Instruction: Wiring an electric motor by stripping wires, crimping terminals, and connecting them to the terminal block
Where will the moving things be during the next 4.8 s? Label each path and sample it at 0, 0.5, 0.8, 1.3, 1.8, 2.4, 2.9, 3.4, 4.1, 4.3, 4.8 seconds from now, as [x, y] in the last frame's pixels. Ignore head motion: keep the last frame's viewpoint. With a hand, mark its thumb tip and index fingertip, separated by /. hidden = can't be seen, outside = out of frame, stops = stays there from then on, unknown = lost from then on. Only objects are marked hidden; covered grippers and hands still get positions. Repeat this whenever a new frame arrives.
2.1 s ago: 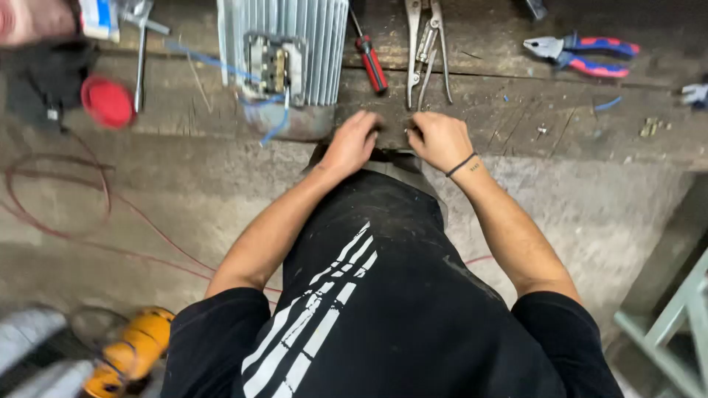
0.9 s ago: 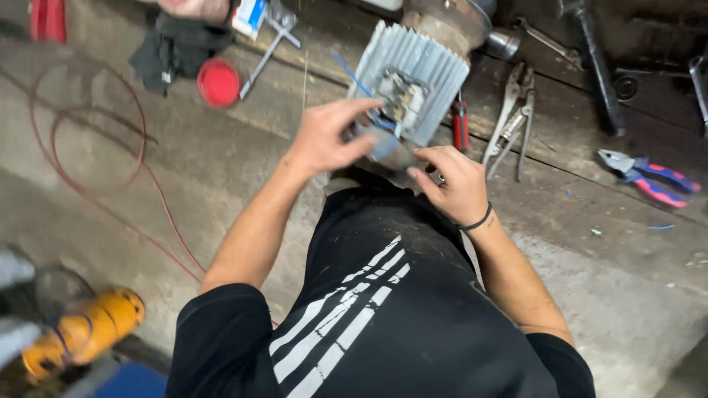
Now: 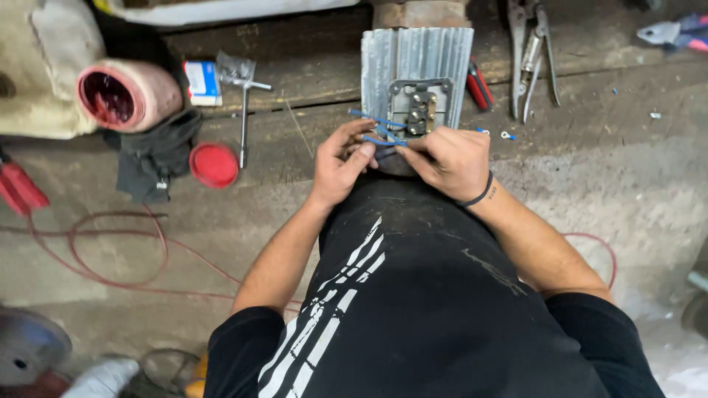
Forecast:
blue wire with white sleeve: [389, 143] [403, 143] [401, 138] [402, 135] [416, 162] [455, 147] [452, 125] [414, 69] [409, 89] [406, 83] [457, 99]
short blue wire: [374, 130] [391, 146] [386, 135] [390, 125] [404, 144] [397, 137] [400, 125] [395, 126] [396, 125] [397, 128] [407, 128]
left hand: [370, 146]/[373, 126] [384, 132]/[393, 125] [382, 143]/[391, 120] [380, 112]/[387, 109] [395, 189]/[403, 180] [391, 140]/[391, 136] [391, 121]/[381, 117] [389, 120]/[378, 118] [389, 120]/[380, 116] [391, 126]/[382, 122] [393, 126]/[396, 117]
right hand: [404, 146]/[412, 145] [404, 153]/[407, 148] [396, 147]/[405, 145] [412, 144]/[413, 139] [459, 138]/[460, 130] [445, 142]/[444, 135] [466, 120]/[456, 118] [419, 75]/[415, 62] [415, 82]/[400, 88] [410, 82]/[403, 76] [447, 139]/[450, 136]

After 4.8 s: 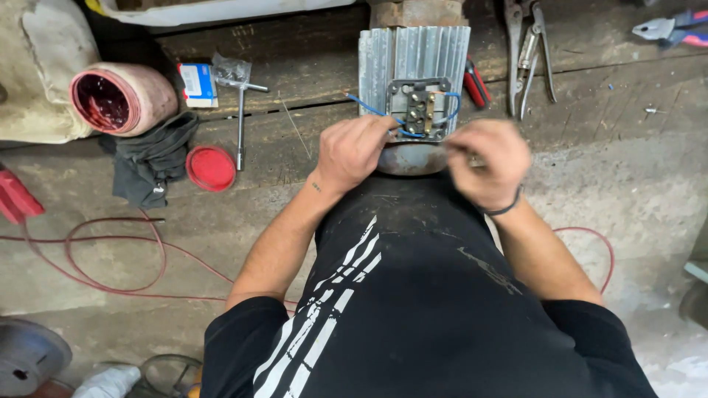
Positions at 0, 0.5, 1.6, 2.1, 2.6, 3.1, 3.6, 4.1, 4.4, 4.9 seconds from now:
blue wire with white sleeve: [456, 103] [456, 103] [455, 107] [405, 138] [389, 114] [397, 113] [395, 133] [396, 128] [392, 133] [387, 131]
short blue wire: [407, 134] [402, 135] [407, 139] [387, 136] [373, 128] [378, 134] [398, 138] [398, 134] [394, 137] [390, 135]
left hand: [393, 131]/[396, 123] [397, 134]/[402, 129] [399, 140]/[402, 134] [391, 132]/[391, 127] [386, 131]/[387, 123] [397, 124]/[391, 117] [396, 137]/[393, 131] [393, 132]/[396, 125] [385, 127]/[390, 124] [367, 137]/[355, 128]
right hand: [447, 144]/[450, 141] [419, 142]/[421, 137] [449, 122]/[458, 103] [417, 151]/[415, 146] [402, 140]/[401, 136] [413, 157]/[410, 141] [425, 152]/[416, 139] stops

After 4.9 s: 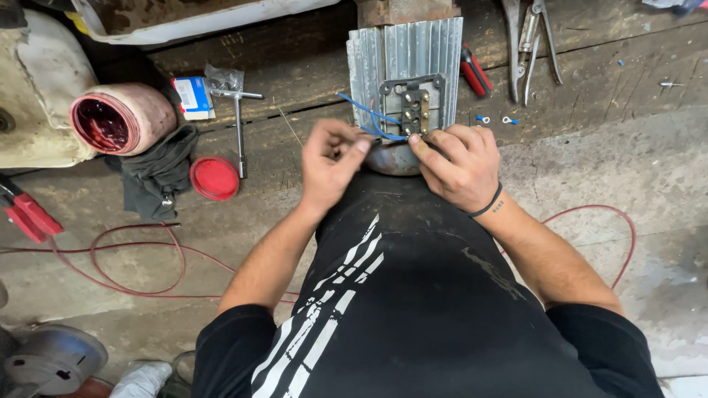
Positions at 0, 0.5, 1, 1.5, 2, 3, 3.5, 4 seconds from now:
blue wire with white sleeve: [382, 133] [384, 124] [392, 118] [394, 132] [403, 122] [478, 153] [437, 158] [449, 133]
short blue wire: [385, 137] [388, 133] [395, 134] [393, 136] [395, 136] [405, 138] stops
left hand: [362, 140]/[350, 132] [380, 128]/[375, 113] [395, 134]/[387, 106] [391, 120]/[395, 105] [394, 121]/[403, 115] [458, 152]/[470, 152] [428, 167]/[429, 163] [442, 140]/[437, 130]
right hand: [420, 153]/[412, 139] [421, 151]/[412, 140] [421, 150]/[412, 138] [418, 150]/[410, 139] [419, 148]/[410, 140] [630, 52]/[650, 27] outside unknown

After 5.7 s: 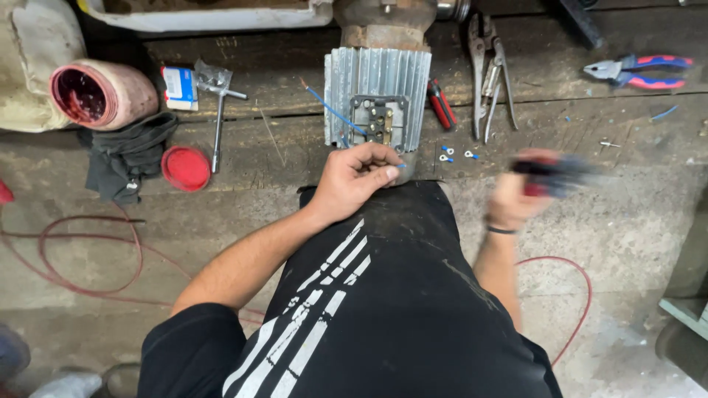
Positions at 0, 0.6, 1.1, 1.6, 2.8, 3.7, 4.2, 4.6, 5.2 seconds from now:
red and blue side cutters: [548, 175] [422, 169] [419, 171] [421, 149] [416, 187] [523, 119] stops
left hand: [396, 171]/[397, 161] [395, 166]/[398, 156] [394, 168]/[397, 159] [395, 162]/[399, 161] [408, 177]/[417, 176] [407, 180]/[413, 178] [395, 192]/[409, 184] [396, 193]/[408, 185] [401, 191]/[410, 184]
right hand: [538, 168]/[547, 160] [424, 189]/[419, 141] [423, 184]/[418, 148] [406, 137]/[422, 107] [402, 194]/[410, 172] [416, 184]/[415, 176] [415, 182]/[415, 197] [416, 192]/[415, 185] [431, 195]/[435, 183]

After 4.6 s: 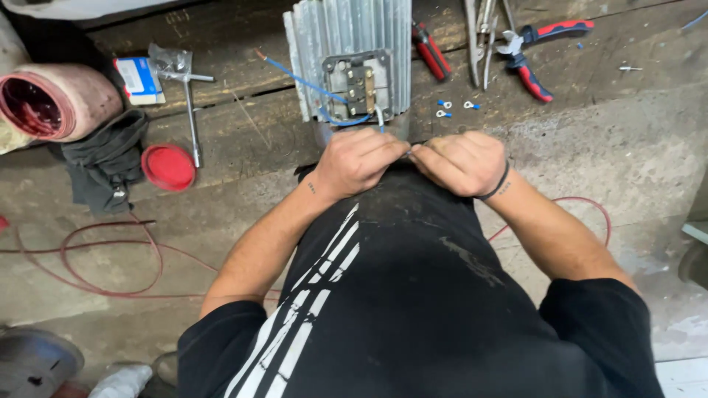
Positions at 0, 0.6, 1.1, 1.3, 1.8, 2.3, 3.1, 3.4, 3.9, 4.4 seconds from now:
blue ring terminal: [471, 106] [471, 106] [471, 106] [473, 108] [476, 111] [468, 121] [452, 140] [460, 108] [460, 98] [458, 97]
blue wire with white sleeve: [385, 130] [389, 128] [390, 127] stops
left hand: [394, 162]/[407, 149] [399, 157]/[409, 148] [411, 149]/[417, 146] [414, 146]/[420, 142] [422, 142]/[425, 136] [420, 145]/[424, 140] [418, 147]/[423, 134] [419, 141]/[432, 113] [376, 128]/[388, 101] [401, 138]/[414, 100]
right hand: [416, 157]/[414, 150] [434, 158]/[437, 143] [422, 142]/[419, 151] [473, 106]/[463, 115] [469, 112]/[473, 106] [464, 107]/[448, 99] [461, 144]/[450, 116] [465, 113]/[458, 96] [461, 108]/[455, 91] [458, 106]/[453, 88]

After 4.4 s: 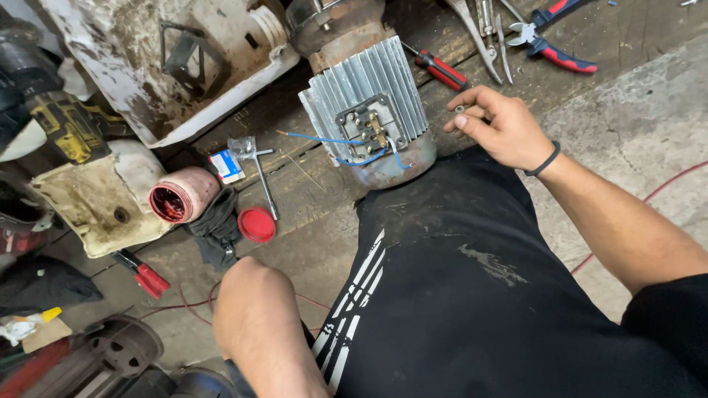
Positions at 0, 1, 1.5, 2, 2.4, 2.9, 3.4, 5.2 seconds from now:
blue ring terminal: [460, 109] [421, 156] [428, 157] [422, 161] [423, 164] [411, 168] [409, 167] hidden
blue wire with white sleeve: [398, 159] [405, 163] [411, 163] [411, 164] [411, 166] [408, 163] [405, 164] [375, 160]
left hand: [388, 171]/[392, 136] [405, 169]/[411, 157] [406, 166]/[415, 155] [407, 168]/[417, 157] [406, 169]/[416, 158] [417, 168]/[420, 163] [413, 171]/[416, 159] unknown
right hand: [458, 119]/[449, 105] [437, 154]/[438, 142] [444, 149]/[446, 143] [432, 153]/[435, 146] [429, 167]/[431, 151] [420, 167]/[422, 161] [439, 155]/[429, 123] unknown

